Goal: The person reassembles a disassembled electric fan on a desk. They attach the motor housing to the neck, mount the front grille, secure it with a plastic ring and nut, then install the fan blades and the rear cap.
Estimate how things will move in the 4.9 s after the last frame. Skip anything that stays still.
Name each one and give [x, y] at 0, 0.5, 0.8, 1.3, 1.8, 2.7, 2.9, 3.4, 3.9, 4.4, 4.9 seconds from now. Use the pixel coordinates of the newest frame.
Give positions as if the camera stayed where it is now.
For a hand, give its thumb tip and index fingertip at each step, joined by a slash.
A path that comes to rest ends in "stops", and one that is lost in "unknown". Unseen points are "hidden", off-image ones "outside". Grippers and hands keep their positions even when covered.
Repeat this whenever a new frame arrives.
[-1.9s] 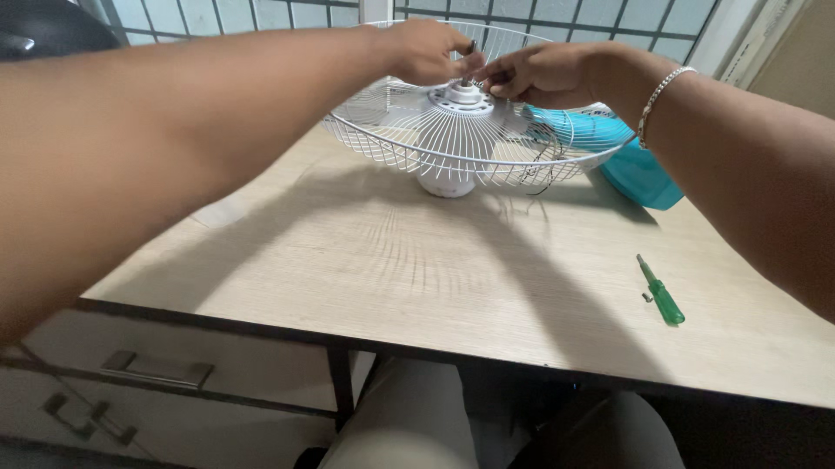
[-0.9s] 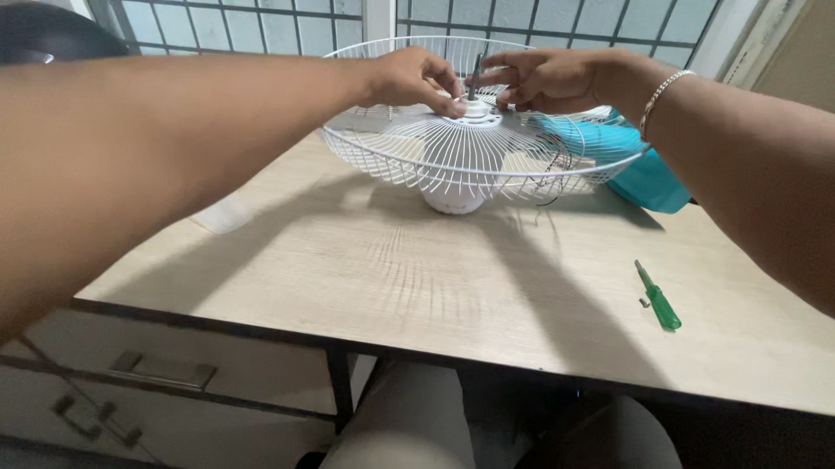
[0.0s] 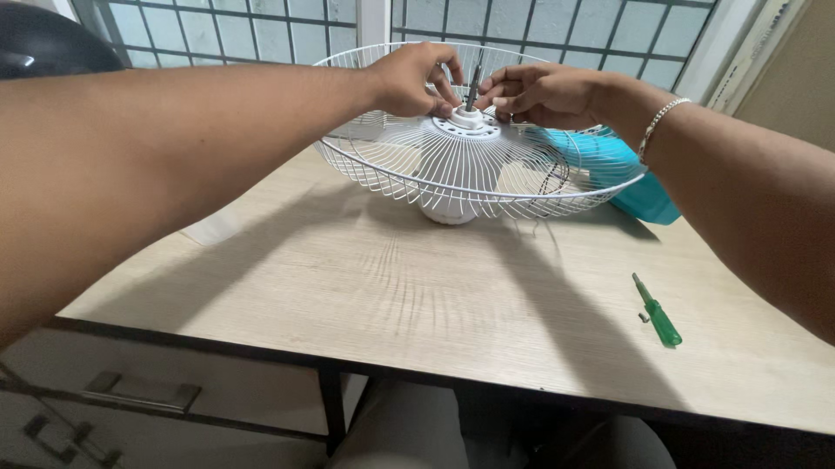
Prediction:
left hand: [447, 113]/[455, 83] [461, 109]/[448, 93] [471, 130]/[458, 85] [469, 129]/[467, 73] [462, 131]/[453, 95] [457, 127]/[456, 93] [457, 129]/[454, 89] [456, 128]/[456, 75] [457, 127]/[447, 73] [459, 123]/[447, 74] [454, 117]/[449, 75]
right hand: [499, 104]/[482, 93] [506, 108]/[492, 99] [506, 105]/[492, 98] [504, 107]/[492, 101] [503, 106]/[485, 98] [501, 120]/[473, 95] [500, 124]/[467, 90] [499, 131]/[460, 92] [498, 129]/[463, 91] [490, 123]/[463, 94] [491, 117]/[464, 95]

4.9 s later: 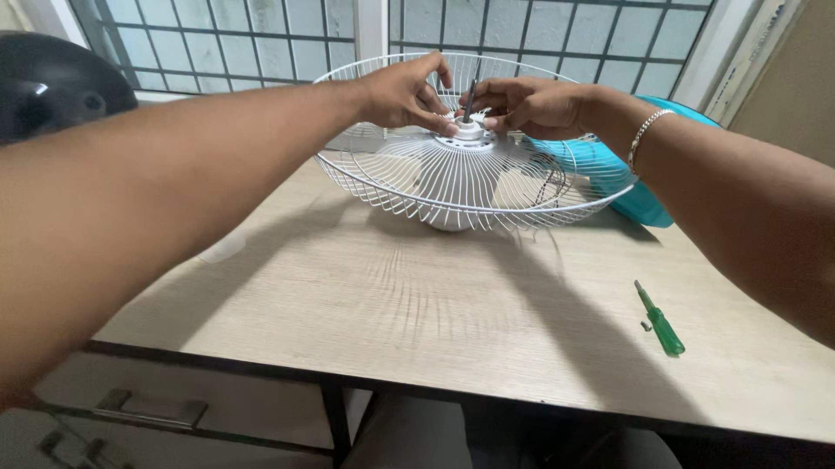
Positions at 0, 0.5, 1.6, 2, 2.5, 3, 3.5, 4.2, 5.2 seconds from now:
white wire fan grille: [470, 152] [470, 152] [468, 159] [469, 167] [470, 178] [480, 188] [467, 189] [469, 187] [471, 196]
fan body with white motor and teal base: [451, 205] [451, 205] [458, 196] [465, 198] [465, 208] [467, 218] [457, 219] [457, 218] [454, 234]
white plastic ring nut: [468, 129] [469, 124] [467, 139] [467, 150] [464, 169] [475, 188] [456, 189] [460, 182] [460, 201]
left hand: [452, 128]/[446, 86] [455, 130]/[443, 111] [326, 142]/[384, 139] [319, 195]/[364, 173] [332, 232]/[361, 191] [333, 246]/[362, 205] [326, 247]/[356, 203] [325, 244]/[356, 199] [331, 247]/[361, 203]
right hand: [489, 128]/[462, 106] [488, 123]/[467, 104] [490, 137]/[456, 119] [495, 150]/[457, 129] [486, 175]/[460, 140] [482, 183]/[463, 151] [446, 179]/[482, 144] [442, 167]/[496, 153] [454, 180]/[465, 144]

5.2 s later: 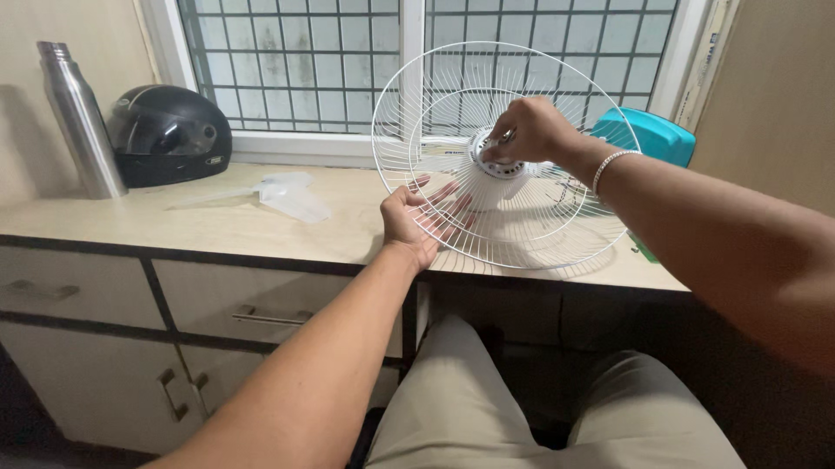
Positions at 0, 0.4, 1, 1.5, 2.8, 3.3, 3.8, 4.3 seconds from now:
white wire fan grille: [502, 160] [504, 160] [502, 156] [502, 154] [511, 144] [506, 145] [505, 143] [496, 140]
white plastic ring nut: [500, 152] [503, 151] [499, 148] [499, 135] stops
left hand: [418, 195]/[430, 175] [418, 193]/[431, 175] [417, 191]/[429, 174] [413, 185]/[427, 173] [414, 163]/[435, 158] [499, 205]/[458, 157] [514, 204]/[464, 162] [512, 202]/[458, 166]
right hand: [488, 160]/[493, 139] [495, 159]/[498, 137] [493, 149]/[498, 136] [532, 122]/[534, 117] [697, 147]/[628, 148] [683, 126]/[637, 126] [641, 126]/[626, 128] [639, 111]/[632, 114]

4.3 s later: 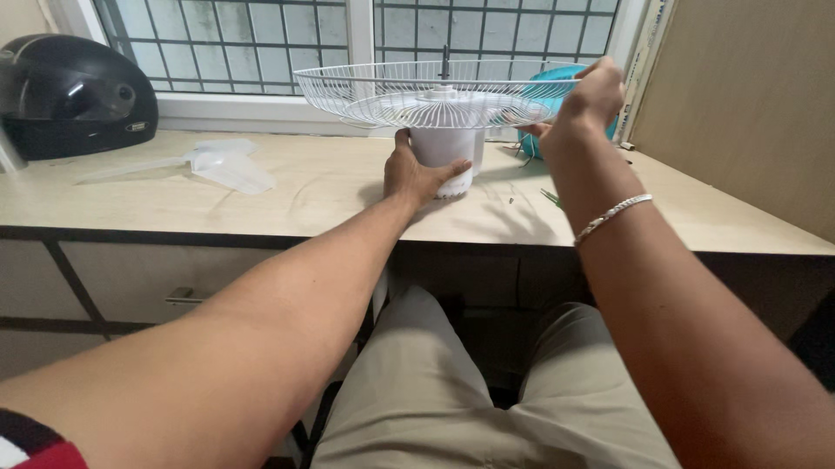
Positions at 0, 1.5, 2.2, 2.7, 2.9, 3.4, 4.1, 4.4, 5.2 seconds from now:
translucent fan blades: [213, 160] [213, 160] [213, 160] [213, 160] [213, 160] [213, 160] [249, 149] [242, 151] outside
left hand: [467, 167]/[411, 130] [464, 173]/[400, 139] [310, 178]/[288, 167] [275, 194]/[276, 184] [256, 181]/[269, 174] [248, 146]/[233, 138] [280, 157]/[247, 164] [286, 181]/[237, 166] unknown
right hand: [591, 68]/[584, 72] [609, 130]/[576, 141] [320, 174]/[306, 178] [261, 162]/[273, 176] [282, 166]/[301, 189] [313, 179]/[331, 189] [307, 197]/[322, 198] [317, 197]/[332, 187] outside

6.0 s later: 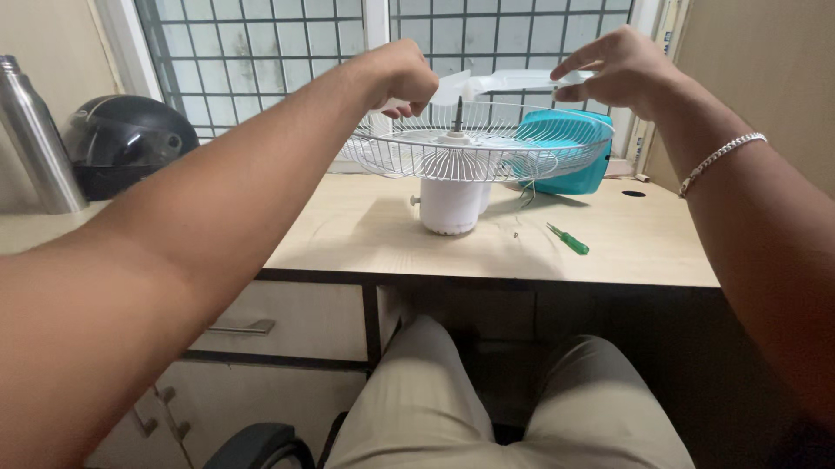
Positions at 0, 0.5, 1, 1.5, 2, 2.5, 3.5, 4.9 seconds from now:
translucent fan blades: [467, 86] [468, 86] [461, 98] [481, 116] [477, 118] [477, 110] [479, 109] [457, 114]
left hand: [416, 106]/[428, 99] [411, 104]/[427, 101] [405, 112]/[417, 109] [477, 88]/[458, 89] [471, 124]/[460, 102] [465, 120]/[457, 79] [465, 120]/[451, 95] [422, 115]/[415, 96]
right hand: [558, 102]/[555, 73] [548, 113]/[546, 79] [549, 134]/[542, 95] [542, 144]/[541, 122] [514, 103]/[508, 96] [490, 92]/[489, 102] [486, 95]/[487, 104] [472, 101]/[463, 85]

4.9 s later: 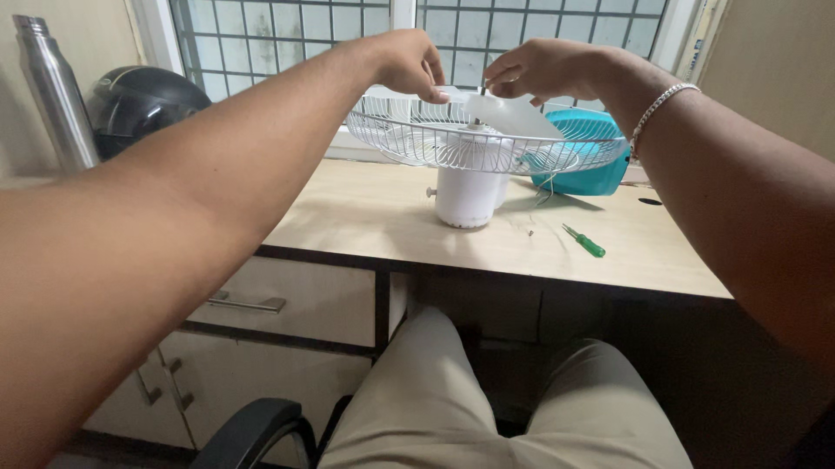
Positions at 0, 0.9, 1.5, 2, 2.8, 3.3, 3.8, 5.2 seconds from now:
translucent fan blades: [479, 106] [494, 116] stops
black blade cap: hidden hidden [252, 174] [272, 185] [299, 202] [373, 250] [431, 227] [504, 73]
left hand: [441, 105]/[435, 86] [377, 44]/[385, 25] [297, 212]/[283, 199] [294, 180]/[273, 155] [304, 209]/[305, 202] [370, 256]/[367, 247] [425, 222]/[424, 228] [487, 76]/[488, 82]
right hand: [493, 94]/[484, 78] [401, 41]/[385, 22] [314, 219]/[303, 203] [335, 198]/[328, 197] [350, 220]/[344, 220] [377, 254]/[385, 232] [429, 233]/[434, 221] [514, 70]/[514, 64]

